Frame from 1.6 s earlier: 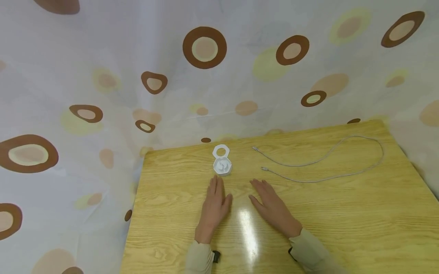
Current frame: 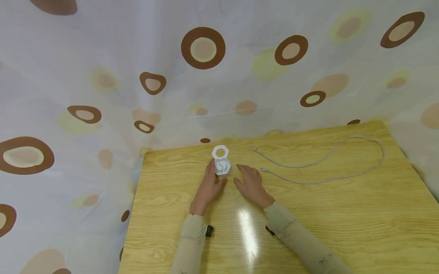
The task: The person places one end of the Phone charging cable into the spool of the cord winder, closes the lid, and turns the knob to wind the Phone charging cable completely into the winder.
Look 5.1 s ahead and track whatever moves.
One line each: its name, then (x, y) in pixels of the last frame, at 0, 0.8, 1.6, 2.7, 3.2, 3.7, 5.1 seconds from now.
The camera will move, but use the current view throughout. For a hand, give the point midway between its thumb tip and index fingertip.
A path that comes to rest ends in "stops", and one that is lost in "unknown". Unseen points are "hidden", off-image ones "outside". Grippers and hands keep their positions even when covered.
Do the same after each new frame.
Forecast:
white hexagonal cord winder: (222, 165) (223, 165) (225, 167) (236, 182) (241, 187) (243, 189) (251, 195)
left hand: (224, 166) (225, 163) (227, 166) (238, 180) (243, 185) (244, 187) (251, 193)
right hand: (241, 170) (233, 167) (234, 170) (244, 182) (249, 187) (250, 189) (257, 193)

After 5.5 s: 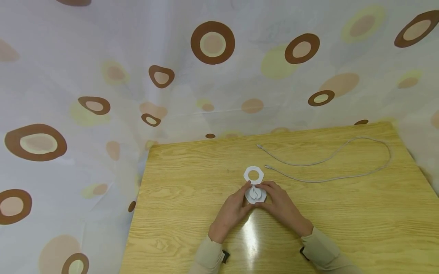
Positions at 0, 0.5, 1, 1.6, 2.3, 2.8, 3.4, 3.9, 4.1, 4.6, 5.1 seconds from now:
right hand: (259, 193) (260, 194) (261, 195) (262, 194) (262, 191) (262, 192) (267, 185) (281, 176) (283, 174) (286, 174) (287, 177)

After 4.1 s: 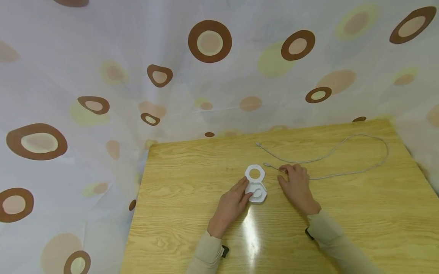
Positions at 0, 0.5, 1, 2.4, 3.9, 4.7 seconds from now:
light gray phone charging cable: (388, 151) (387, 149) (387, 149) (373, 153) (359, 158) (355, 161)
right hand: (282, 171) (285, 172) (286, 174) (272, 181) (264, 189) (263, 190)

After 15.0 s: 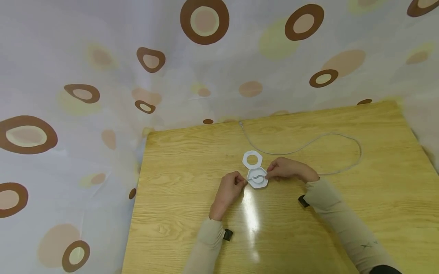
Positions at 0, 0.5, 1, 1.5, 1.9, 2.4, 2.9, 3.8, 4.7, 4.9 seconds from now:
left hand: (250, 181) (251, 181) (251, 180) (249, 178) (245, 173) (247, 160) (248, 161) (249, 158) (250, 164) (250, 166)
right hand: (270, 175) (270, 174) (271, 172) (273, 175) (275, 168) (272, 160) (270, 161) (271, 156) (274, 163) (274, 165)

